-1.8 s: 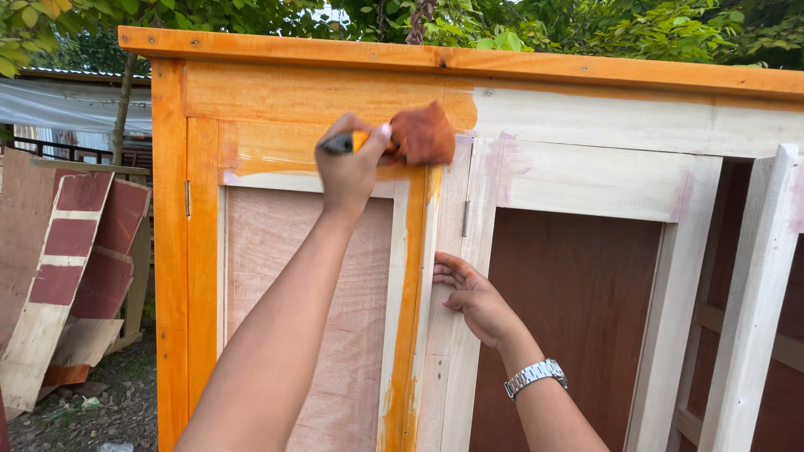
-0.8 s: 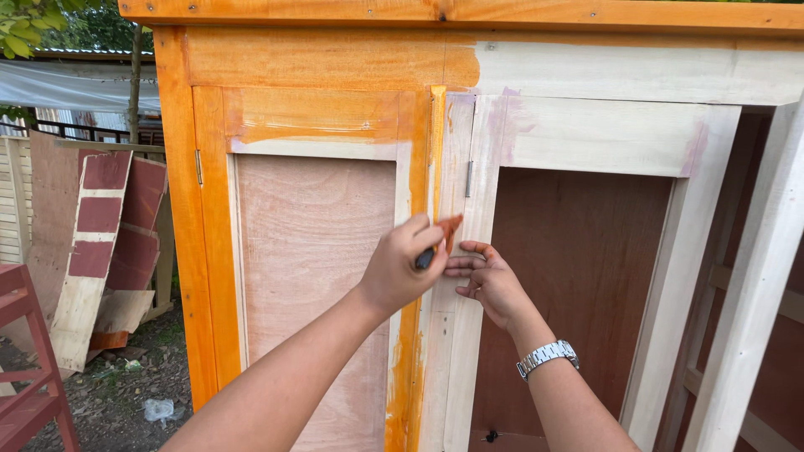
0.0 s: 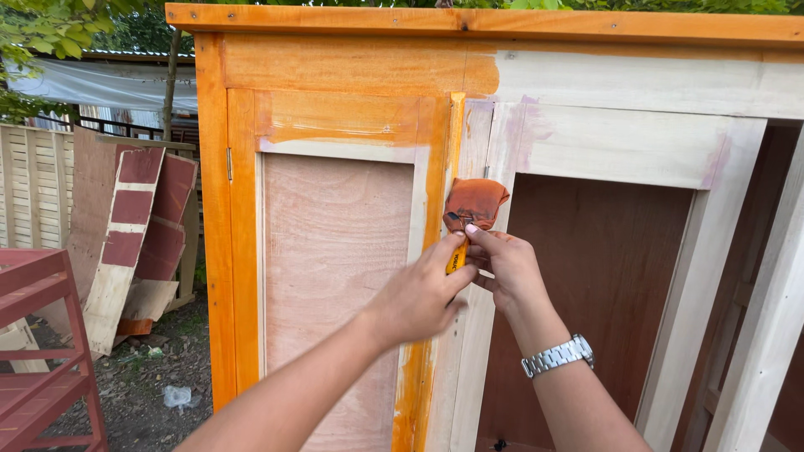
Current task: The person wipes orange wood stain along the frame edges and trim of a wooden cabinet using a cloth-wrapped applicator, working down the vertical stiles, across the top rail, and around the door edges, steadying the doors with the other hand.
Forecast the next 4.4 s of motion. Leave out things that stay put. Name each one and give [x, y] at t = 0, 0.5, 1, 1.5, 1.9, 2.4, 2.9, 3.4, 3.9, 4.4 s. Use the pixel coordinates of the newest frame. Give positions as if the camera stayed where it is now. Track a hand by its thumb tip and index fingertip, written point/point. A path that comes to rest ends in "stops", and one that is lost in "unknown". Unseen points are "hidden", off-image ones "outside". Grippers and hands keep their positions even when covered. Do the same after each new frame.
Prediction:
cloth-wrapped brush with yellow handle: [467, 222] [439, 177] [444, 134] [430, 229] [425, 274] [442, 113] [421, 284] [438, 113] [417, 283] [404, 236]
left hand: [463, 302]/[467, 264] [421, 201]/[413, 183] [433, 158]/[430, 164] [418, 256]/[418, 261] [413, 321]/[413, 283] [434, 139]/[435, 140] [407, 335]/[407, 295] [437, 138]/[437, 141] [403, 313]/[406, 301] [397, 283]/[393, 245]
right hand: [471, 227]/[469, 239] [458, 220]/[457, 227] [452, 295]/[440, 278] [452, 307]/[437, 276] [449, 317]/[439, 282] [449, 303]/[439, 286] [447, 311]/[435, 284] [448, 315]/[436, 286] [445, 317]/[436, 284] [449, 299]/[440, 272]

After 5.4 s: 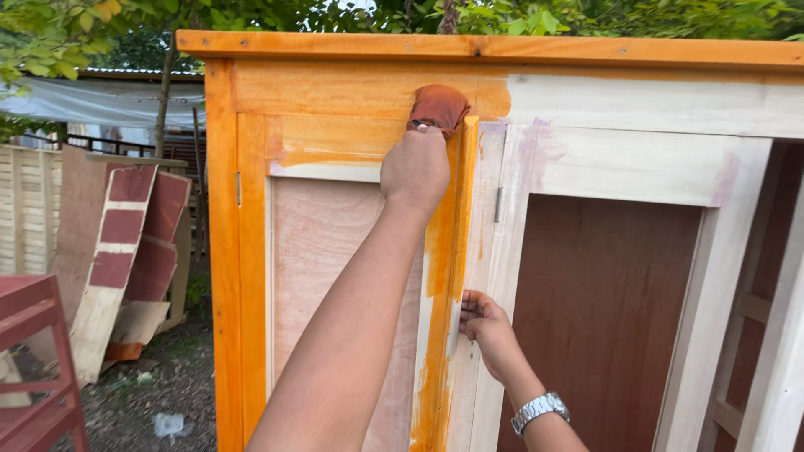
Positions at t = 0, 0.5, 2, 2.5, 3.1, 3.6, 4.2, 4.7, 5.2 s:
cloth-wrapped brush with yellow handle: [433, 119] [430, 266] outside [419, 413] outside outside outside outside [430, 297]
left hand: [433, 141]/[430, 145] [427, 309]/[417, 277] outside [400, 424]/[398, 429] outside outside outside outside [422, 333]/[419, 334]
right hand: [470, 330]/[455, 297] [471, 330]/[463, 295] [468, 415]/[458, 391] [475, 436]/[464, 415] outside/[470, 420] outside/[468, 419] outside/[468, 420] outside/[467, 419] [476, 446]/[457, 416]

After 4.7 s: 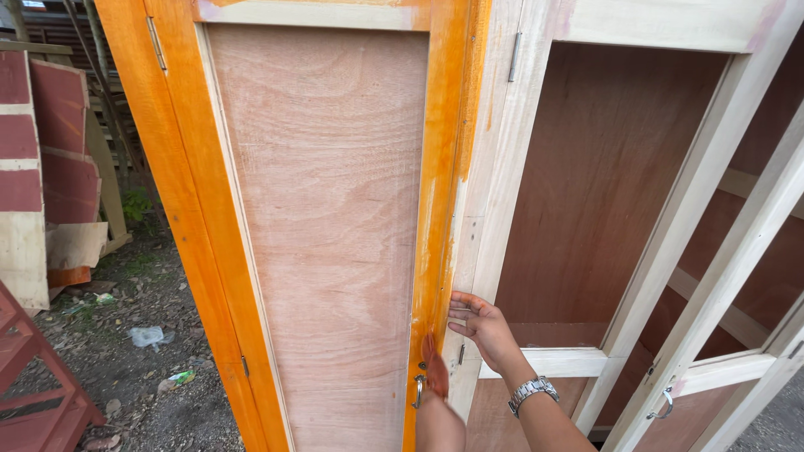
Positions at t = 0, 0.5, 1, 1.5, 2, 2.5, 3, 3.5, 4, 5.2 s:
cloth-wrapped brush with yellow handle: [433, 374] [417, 175] [398, 330] [394, 281] [392, 296] [394, 311] [366, 159] [422, 90] [412, 222] [415, 271]
left hand: [442, 393]/[435, 387] [411, 215]/[406, 217] [391, 355]/[381, 351] [379, 302]/[370, 300] [375, 321]/[367, 317] [372, 318]/[360, 331] [359, 190]/[348, 189] [388, 141]/[407, 102] [368, 264]/[393, 228] [379, 296]/[402, 274]
right hand: [465, 324]/[450, 296] [460, 317]/[440, 295] [460, 319]/[443, 292] [462, 321]/[448, 292] [463, 321]/[450, 292] [463, 321]/[449, 294] [465, 306]/[452, 284] [486, 217]/[468, 183] stops

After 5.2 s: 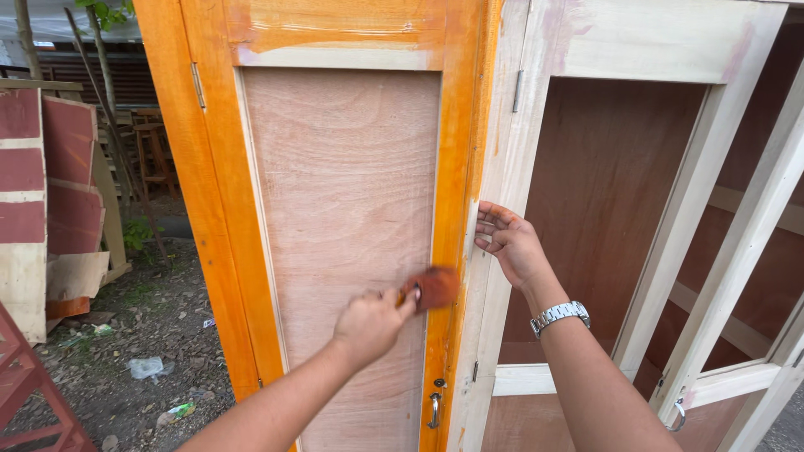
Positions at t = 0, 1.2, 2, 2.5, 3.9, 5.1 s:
cloth-wrapped brush with yellow handle: [425, 291] [432, 274] [443, 39] [419, 211] [402, 329] [394, 391]
left hand: [391, 317]/[412, 295] [405, 280]/[411, 273] [414, 70]/[425, 49] [392, 244]/[406, 215] [395, 379]/[392, 337] [387, 411]/[371, 415]
right hand: [492, 244]/[478, 207] [490, 244]/[475, 208] [490, 245]/[472, 212] [490, 231]/[474, 207] [457, 290]/[441, 269] [466, 338]/[447, 315]

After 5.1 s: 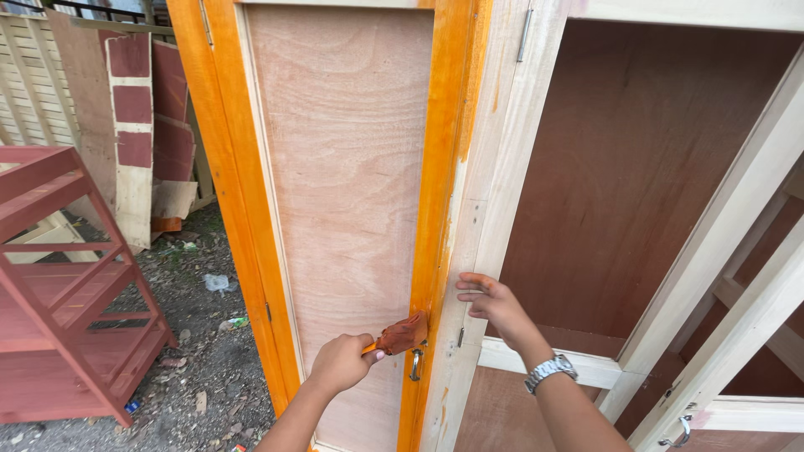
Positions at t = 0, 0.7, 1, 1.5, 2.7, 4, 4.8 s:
cloth-wrapped brush with yellow handle: [394, 339] [459, 430] [448, 385] [434, 357] [445, 405] [425, 420] outside
orange-framed plywood cabinet door: [352, 213] [352, 213] [352, 213] [352, 213] [352, 213] [353, 253] [227, 298]
left hand: [384, 354]/[370, 355] outside/[435, 443] [430, 411]/[427, 404] [415, 368]/[410, 362] [414, 420]/[418, 403] outside/[405, 439] outside
right hand: [474, 303]/[460, 278] [450, 289]/[438, 280] [451, 298]/[435, 285] [431, 303]/[434, 280] [450, 308]/[457, 283] [479, 322]/[500, 268] [331, 415]/[302, 393]

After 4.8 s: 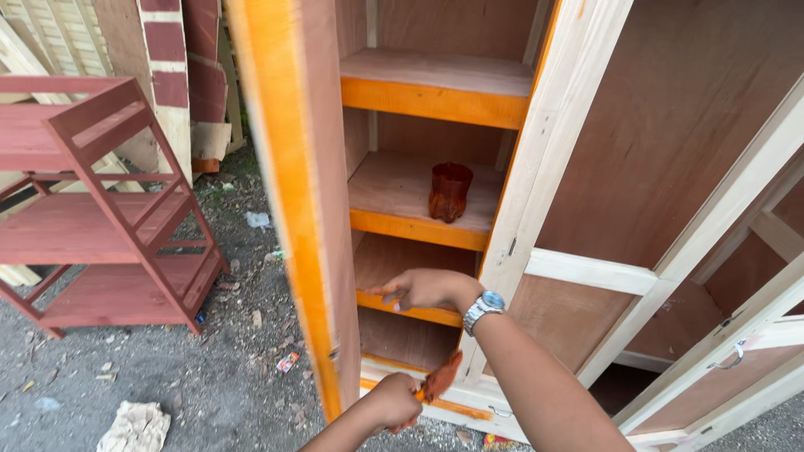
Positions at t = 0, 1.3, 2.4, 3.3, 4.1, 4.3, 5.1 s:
cloth-wrapped brush with yellow handle: [435, 383] [440, 192] [399, 192] [108, 202] [135, 225] [133, 232] [74, 222]
orange-framed plywood cabinet door: [305, 207] [248, 152] [248, 152] [273, 148] [314, 123] [311, 123] [247, 134]
cut plastic bottle cup of stain: [450, 192] [450, 192] [437, 202] [431, 194] stops
left hand: [417, 411]/[418, 411] [436, 181]/[436, 182] [364, 204]/[370, 210] [55, 240]/[74, 240] [93, 256]/[111, 256] [90, 264]/[108, 263] [44, 275]/[63, 264]
right hand: [396, 309]/[369, 292] [483, 243]/[483, 209] [436, 232]/[454, 215] [239, 221]/[222, 205] [228, 196]/[212, 177] [226, 198]/[216, 180] [219, 301]/[202, 277]

